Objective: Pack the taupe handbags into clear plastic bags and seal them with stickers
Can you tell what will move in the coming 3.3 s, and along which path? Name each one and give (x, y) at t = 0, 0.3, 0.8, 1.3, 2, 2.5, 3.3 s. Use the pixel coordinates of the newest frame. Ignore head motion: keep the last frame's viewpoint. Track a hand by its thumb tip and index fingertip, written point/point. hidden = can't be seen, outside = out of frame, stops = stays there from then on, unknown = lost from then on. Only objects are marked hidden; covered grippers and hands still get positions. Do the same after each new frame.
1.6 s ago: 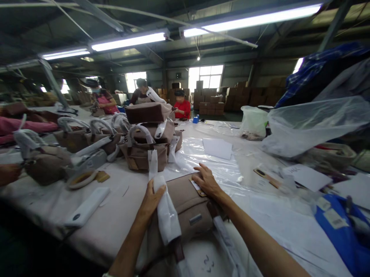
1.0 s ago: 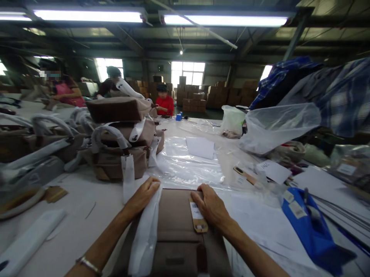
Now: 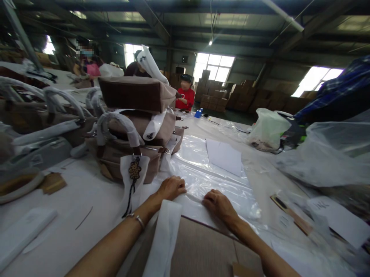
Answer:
clear plastic packing bag: (208, 187) (203, 193) (202, 192) (208, 187) (209, 183) (208, 184) (208, 186)
left hand: (185, 190)/(184, 190) (188, 176)/(188, 179) (191, 173)/(188, 179) (196, 182)/(194, 177) (197, 179)/(191, 183) (200, 192)/(196, 195) (194, 190)/(195, 197)
right hand: (205, 199)/(204, 203) (213, 183)/(212, 189) (213, 187)/(211, 184) (203, 206)/(199, 205) (203, 195)/(201, 185) (204, 195)/(210, 195) (203, 194)/(202, 194)

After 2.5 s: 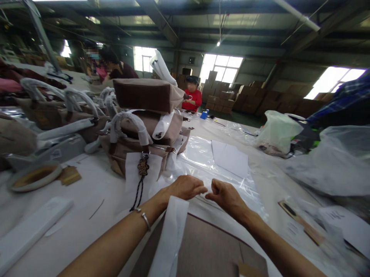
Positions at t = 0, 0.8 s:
right hand: (209, 195)/(216, 195) (208, 195)/(207, 194)

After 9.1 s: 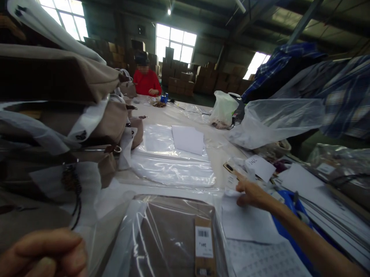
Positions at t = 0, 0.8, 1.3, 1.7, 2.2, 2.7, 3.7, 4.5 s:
printed sticker sheet: (260, 260) (240, 214) (239, 215) (236, 216) (231, 216) (235, 225) stops
white paper sheet: (249, 219) (226, 174) (229, 172) stops
right hand: (241, 199)/(238, 196) (230, 197)/(221, 186) (230, 195)/(227, 191) (229, 190)/(229, 188) (231, 190)/(231, 194) (235, 194)/(231, 196) (233, 195)/(232, 202) (236, 197)/(231, 198)

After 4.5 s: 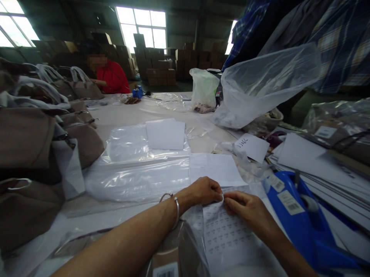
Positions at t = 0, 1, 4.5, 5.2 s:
taupe handbag with barcode tag: (171, 258) (171, 258) (173, 228) (160, 247)
clear plastic packing bag: (173, 255) (173, 255) (168, 229) (149, 250)
left hand: (219, 200)/(221, 201) (217, 199)/(217, 203) outside (55, 255)/(73, 250)
right hand: (225, 198)/(221, 199) (226, 196)/(220, 199) (20, 266)/(66, 229) outside/(57, 234)

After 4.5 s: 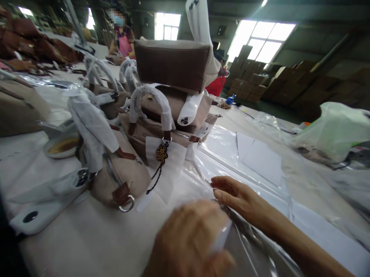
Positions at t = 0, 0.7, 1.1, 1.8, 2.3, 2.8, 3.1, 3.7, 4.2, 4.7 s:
taupe handbag with barcode tag: (249, 250) (224, 252) (223, 259) outside outside (230, 257) (236, 273) outside outside outside
clear plastic packing bag: (246, 246) (215, 243) (209, 245) outside outside outside outside outside outside outside
left hand: (204, 217)/(208, 191) (205, 195)/(199, 196) (204, 176)/(199, 177) outside outside outside outside unknown
right hand: (213, 192)/(209, 183) (223, 204)/(214, 185) (244, 253)/(234, 213) outside outside unknown

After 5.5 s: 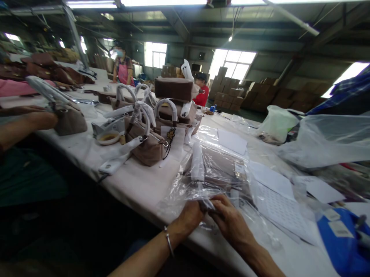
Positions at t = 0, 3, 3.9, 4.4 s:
taupe handbag with barcode tag: (217, 171) (216, 162) stops
clear plastic packing bag: (214, 189) (211, 173) (209, 180) (208, 180)
left hand: (208, 209)/(213, 207) (201, 198)/(206, 196) (206, 203)/(208, 201) (196, 187)/(194, 190)
right hand: (211, 211)/(205, 204) (207, 172)/(206, 162) (238, 230)/(236, 235) (239, 200)/(237, 205)

